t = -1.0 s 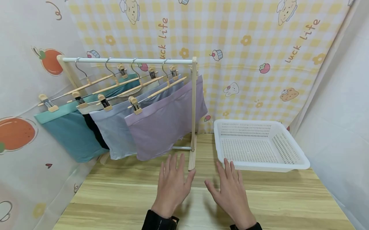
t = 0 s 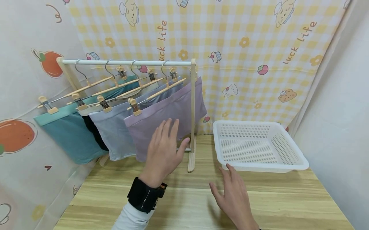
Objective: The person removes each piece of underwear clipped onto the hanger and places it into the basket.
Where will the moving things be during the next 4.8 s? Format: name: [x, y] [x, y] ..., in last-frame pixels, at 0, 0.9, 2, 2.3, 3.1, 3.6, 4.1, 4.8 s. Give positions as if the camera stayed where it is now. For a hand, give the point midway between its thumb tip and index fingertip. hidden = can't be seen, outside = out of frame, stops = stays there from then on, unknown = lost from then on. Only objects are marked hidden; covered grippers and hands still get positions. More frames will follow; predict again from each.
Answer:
purple underwear: [167, 114] [167, 114] [168, 120] [164, 123] [157, 123] [151, 134] [149, 148] [169, 165]
wooden clip hanger: [166, 89] [166, 89] [165, 90] [161, 89] [154, 85] [148, 105] [148, 125] [171, 145]
left hand: [180, 130] [166, 96] [153, 96] [149, 96] [139, 93] [132, 110] [135, 129] [162, 149]

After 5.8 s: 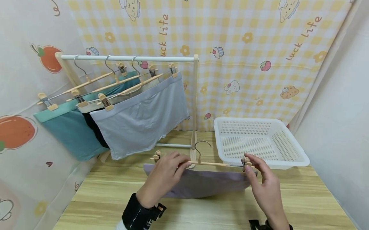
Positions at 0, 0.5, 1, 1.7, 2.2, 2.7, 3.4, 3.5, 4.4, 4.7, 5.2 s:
purple underwear: [201, 183] [206, 188] [207, 190] [205, 195] stops
wooden clip hanger: [200, 163] [205, 167] [205, 170] [206, 170] [206, 170] [207, 171] [213, 178] [212, 178] [217, 179] [219, 178] [224, 175]
left hand: [189, 165] [193, 169] [194, 171] [195, 172] [195, 172] [196, 173] [202, 179] [202, 180] [204, 180] [199, 173] [185, 163]
right hand: [245, 161] [249, 163] [248, 167] [249, 168] [249, 168] [249, 164] [227, 172] [223, 174] [218, 181] [220, 180] [225, 178]

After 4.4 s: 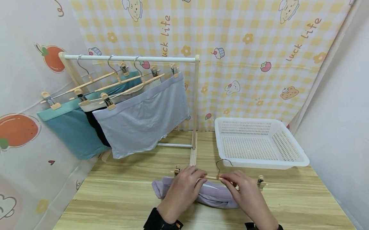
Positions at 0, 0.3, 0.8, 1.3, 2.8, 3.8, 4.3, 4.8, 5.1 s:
wooden clip hanger: [218, 178] [220, 177] [224, 174] [225, 173] [225, 174] [217, 180] [210, 183] [205, 182] [194, 176]
left hand: [205, 179] [200, 172] [186, 162] [186, 163] [186, 166] [202, 170] [211, 186] [205, 183] [194, 176]
right hand: [218, 181] [221, 179] [225, 177] [227, 177] [227, 177] [218, 183] [210, 186] stops

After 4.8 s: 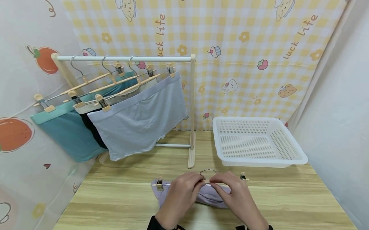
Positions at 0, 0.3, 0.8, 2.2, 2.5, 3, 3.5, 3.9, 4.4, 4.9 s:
purple underwear: [206, 196] [206, 196] [206, 196] [192, 207] [193, 207] [200, 200] [219, 178] [235, 156] [249, 129] [249, 134]
wooden clip hanger: [203, 182] [191, 177] [178, 172] stops
left hand: [203, 183] [192, 177] [180, 172] [178, 173] [177, 173] [176, 173] [175, 173] [176, 173] stops
right hand: [209, 185] [208, 186] [197, 184] [191, 198] [193, 197] [205, 189] [227, 169] [243, 146] [255, 117] [252, 122]

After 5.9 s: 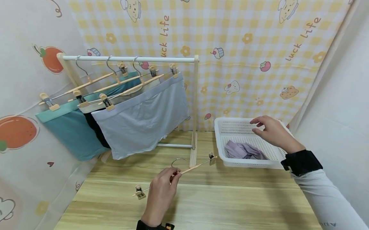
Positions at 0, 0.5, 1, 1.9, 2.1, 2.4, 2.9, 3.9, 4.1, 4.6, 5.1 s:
wooden clip hanger: [177, 174] [178, 174] [178, 174] [175, 164] [171, 157] [161, 145] [148, 125] [157, 86] [160, 82] [165, 82] [170, 86]
left hand: [179, 175] [180, 174] [180, 174] [176, 164] [171, 157] [162, 144] [149, 122] [157, 81] [159, 76] [163, 78] [168, 85]
right hand: [250, 127] [237, 141] [225, 166] [211, 189] [212, 189] [215, 189] [219, 190] stops

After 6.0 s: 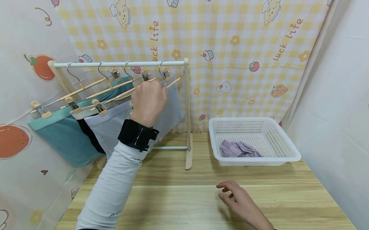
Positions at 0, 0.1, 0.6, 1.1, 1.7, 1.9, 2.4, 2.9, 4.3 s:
light blue underwear: [116, 125] [116, 125] [116, 125] [116, 125] [139, 126] [138, 125] [136, 127] [135, 129] [152, 154]
wooden clip hanger: [129, 91] [129, 91] [129, 91] [132, 90] [133, 89] [131, 87] [128, 88] [126, 93] [146, 133]
left hand: [159, 92] [157, 90] [132, 78] [122, 88] [125, 94] [123, 90] [121, 90] [119, 94] [140, 135]

